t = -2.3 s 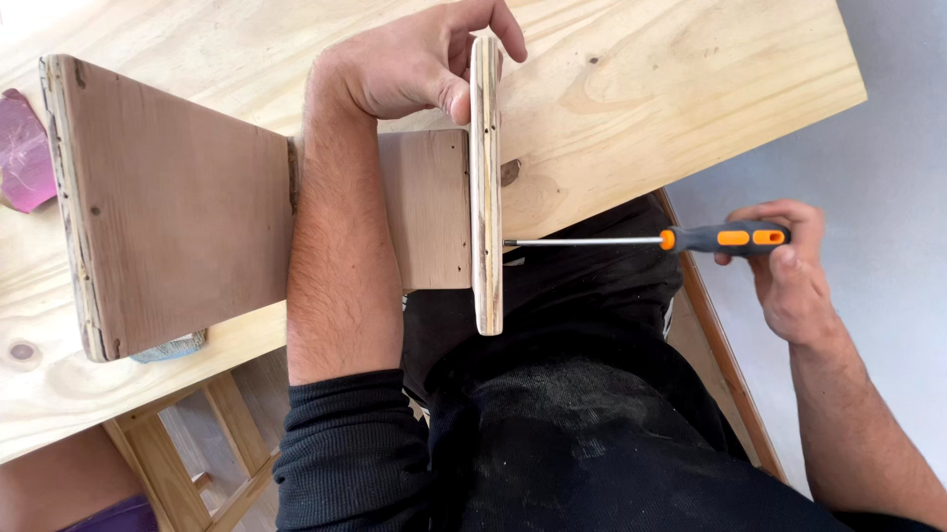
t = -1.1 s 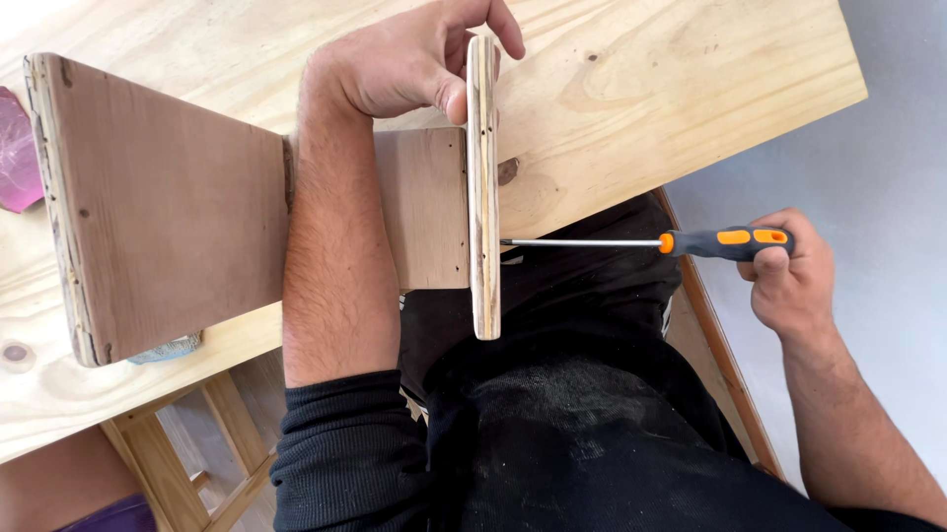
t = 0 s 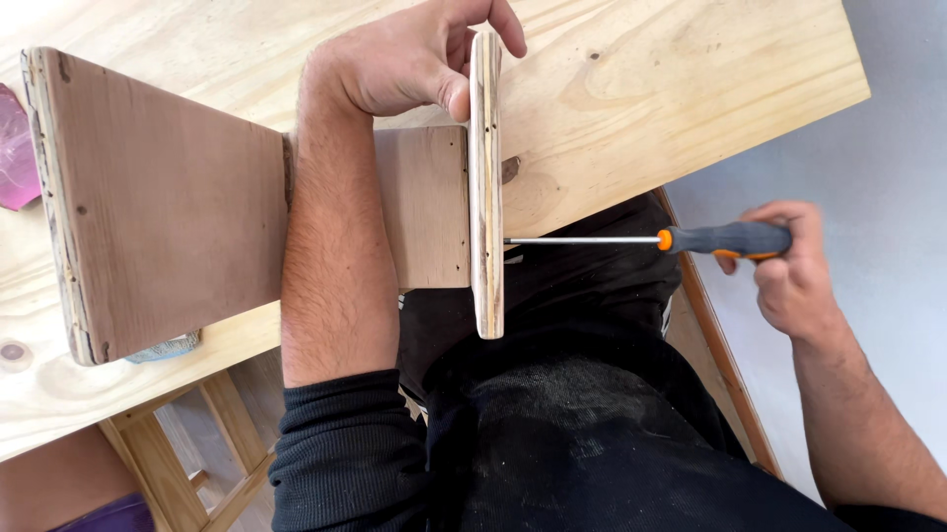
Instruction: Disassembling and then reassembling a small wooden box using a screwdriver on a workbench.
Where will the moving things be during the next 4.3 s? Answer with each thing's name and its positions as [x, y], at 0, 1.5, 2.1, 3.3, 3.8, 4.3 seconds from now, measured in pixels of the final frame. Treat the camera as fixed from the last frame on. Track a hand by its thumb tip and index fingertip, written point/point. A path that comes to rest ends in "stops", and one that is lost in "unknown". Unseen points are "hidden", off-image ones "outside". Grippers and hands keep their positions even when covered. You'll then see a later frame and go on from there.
gray and orange screwdriver: [664, 239] [664, 239] [665, 240] [662, 256] [652, 253] [649, 268]
right hand: [771, 274]/[757, 220] [765, 252]/[742, 236] [731, 265]/[766, 223] [684, 280]/[723, 236] [685, 267]/[692, 246] [681, 276]/[707, 307]

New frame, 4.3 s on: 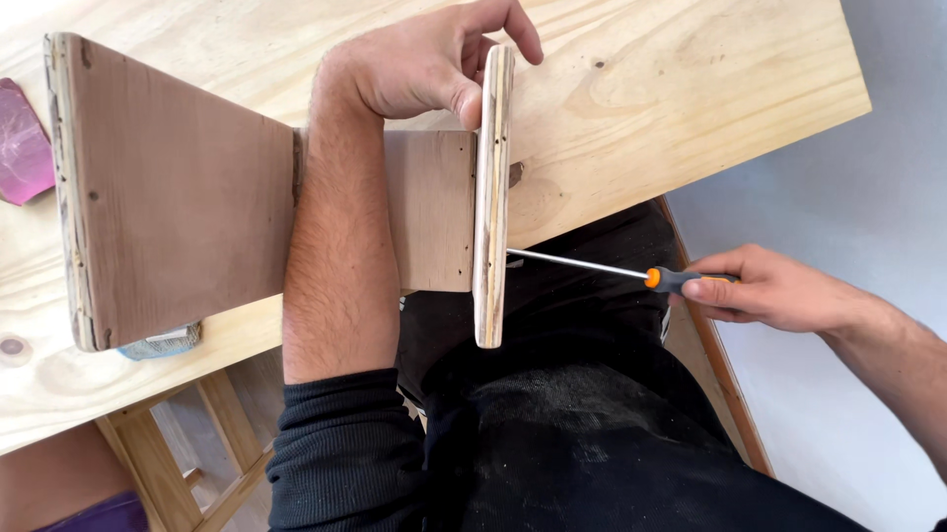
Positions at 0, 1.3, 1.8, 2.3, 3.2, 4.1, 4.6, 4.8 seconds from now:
gray and orange screwdriver: [653, 278] [659, 266] [653, 271] [652, 269] [649, 274] [724, 179] [656, 34] outside
right hand: [684, 286]/[709, 318] [677, 285]/[691, 270] [670, 278]/[673, 292] [668, 282]/[668, 296] [670, 283]/[667, 282] [747, 198]/[754, 182] [629, 72]/[665, 37] outside

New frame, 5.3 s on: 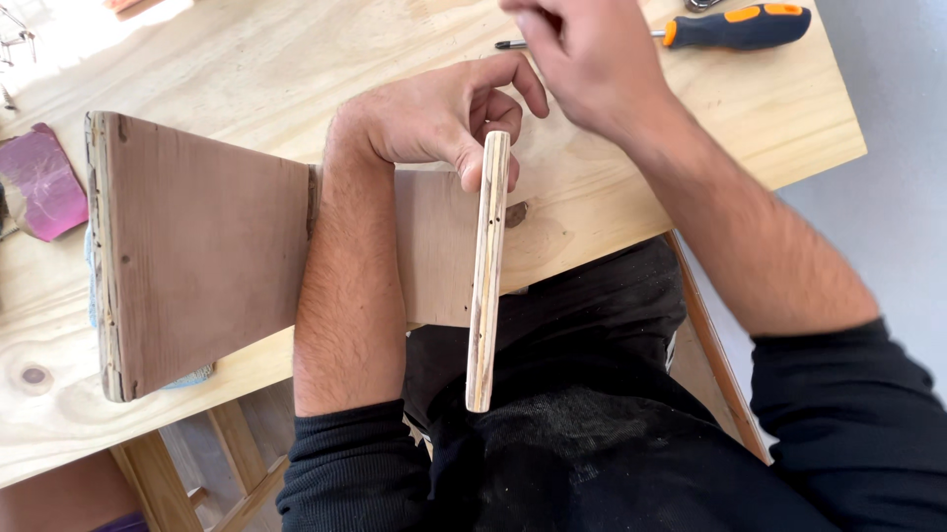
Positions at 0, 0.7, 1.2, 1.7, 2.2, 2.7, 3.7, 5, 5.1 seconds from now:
gray and orange screwdriver: [670, 33] [670, 33] [670, 33] [670, 33] [670, 33] [667, 25] [653, 173] stops
three-sided plywood box assembly: [404, 247] [403, 248] [403, 247] [399, 243] [392, 241] [374, 231] stops
small metal screw: [513, 117] [507, 259] [503, 258] [497, 253] [496, 248] [496, 248] [474, 213] stops
left hand: [488, 187]/[539, 118] [476, 183]/[536, 117] [478, 183]/[536, 117] [474, 179]/[528, 108] [463, 167]/[519, 95] [415, 134]/[471, 57] [403, 136]/[460, 48] [418, 139]/[465, 51] [413, 136]/[463, 52]
right hand: [529, 16]/[523, 28] [519, 259]/[522, 265] [498, 254]/[512, 252] [494, 256]/[510, 253] [586, 121]/[630, 68] [665, 45]/outside [658, 166]/[663, 151] [764, 133]/[746, 125] [771, 100]/[739, 124]

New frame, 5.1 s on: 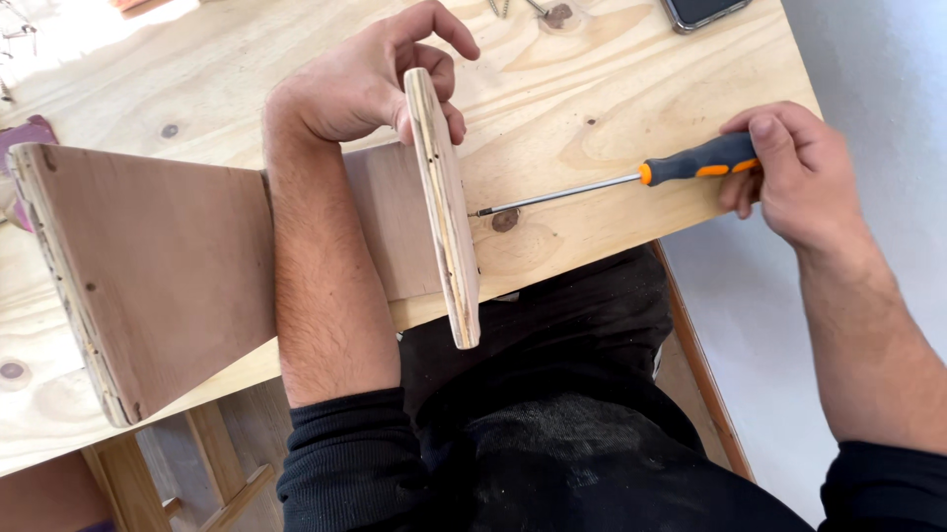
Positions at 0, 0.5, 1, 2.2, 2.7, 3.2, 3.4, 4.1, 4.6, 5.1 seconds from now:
right hand: [755, 117]/[725, 140] [759, 143]/[742, 119] [759, 143]/[730, 116] [749, 164]/[741, 120] [754, 155]/[743, 136] [740, 135]/[736, 141] [750, 136]/[740, 144] [742, 162]/[742, 143] [745, 150]/[738, 146] [732, 136]/[725, 155]

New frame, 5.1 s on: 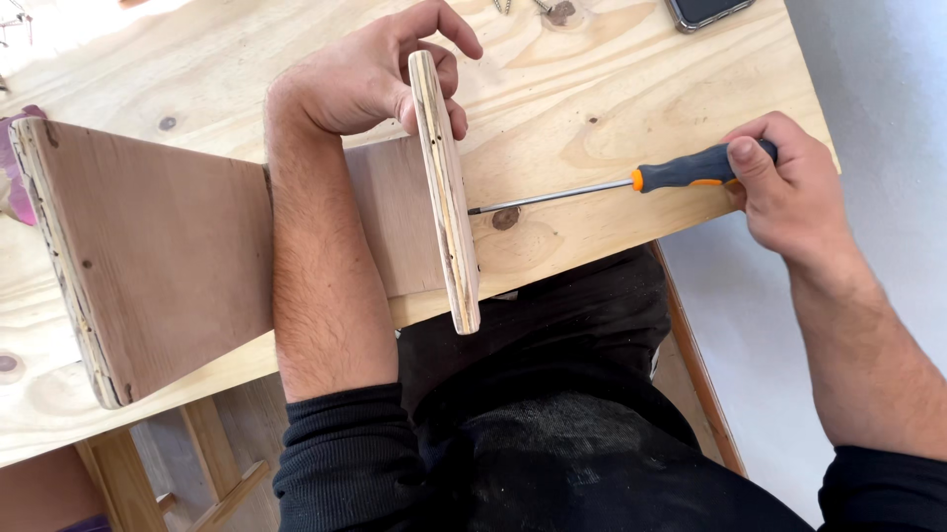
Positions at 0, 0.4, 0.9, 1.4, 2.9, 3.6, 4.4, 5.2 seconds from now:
gray and orange screwdriver: [638, 180] [639, 175] [638, 173] [635, 185] [610, 123] stops
three-sided plywood box assembly: [367, 223] [368, 224] [369, 226] [364, 225] [311, 245] [219, 225] [209, 164] [264, 199]
left hand: [422, 129]/[471, 58] [423, 126]/[470, 59] [425, 130]/[472, 61] [415, 126]/[467, 62] outside [153, 502]/[152, 370] [387, 342]/[292, 292] [338, 305]/[364, 293]
right hand: [734, 137]/[727, 156] [729, 147]/[728, 135] [707, 157]/[711, 133] [691, 175]/[696, 156] [546, 220]/[528, 141] [415, 193]/[348, 70] outside outside

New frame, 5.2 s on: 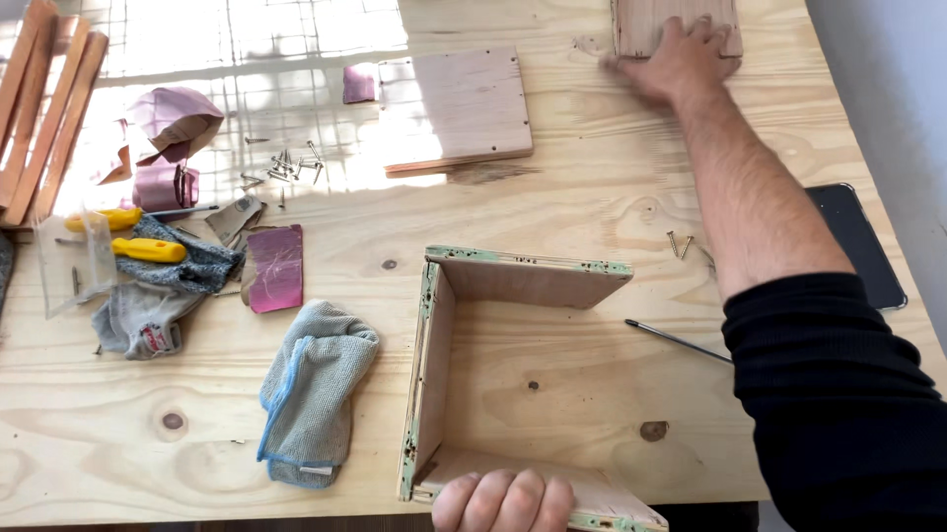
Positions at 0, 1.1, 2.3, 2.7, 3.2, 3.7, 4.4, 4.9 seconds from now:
three-sided plywood box assembly: [473, 366] [476, 359] [488, 372] [489, 374] [459, 390] stops
plywood panel with green-marked edge: [675, 18] [655, 99] [773, 64] [763, 226] [581, 393] [579, 418] [614, 470] [589, 415]
left hand: [534, 503]/[548, 491] outside/[545, 488] outside/[544, 490] outside/[491, 484] [525, 484]/[494, 435] [545, 479]/[526, 463] outside outside/[518, 486]
right hand: [598, 63]/[668, 17] [588, 157]/[606, 84] [864, 11]/outside [910, 168]/[896, 110] [675, 294]/[648, 250] [644, 326]/[600, 320] [680, 308]/[628, 267] [657, 274]/[615, 234]

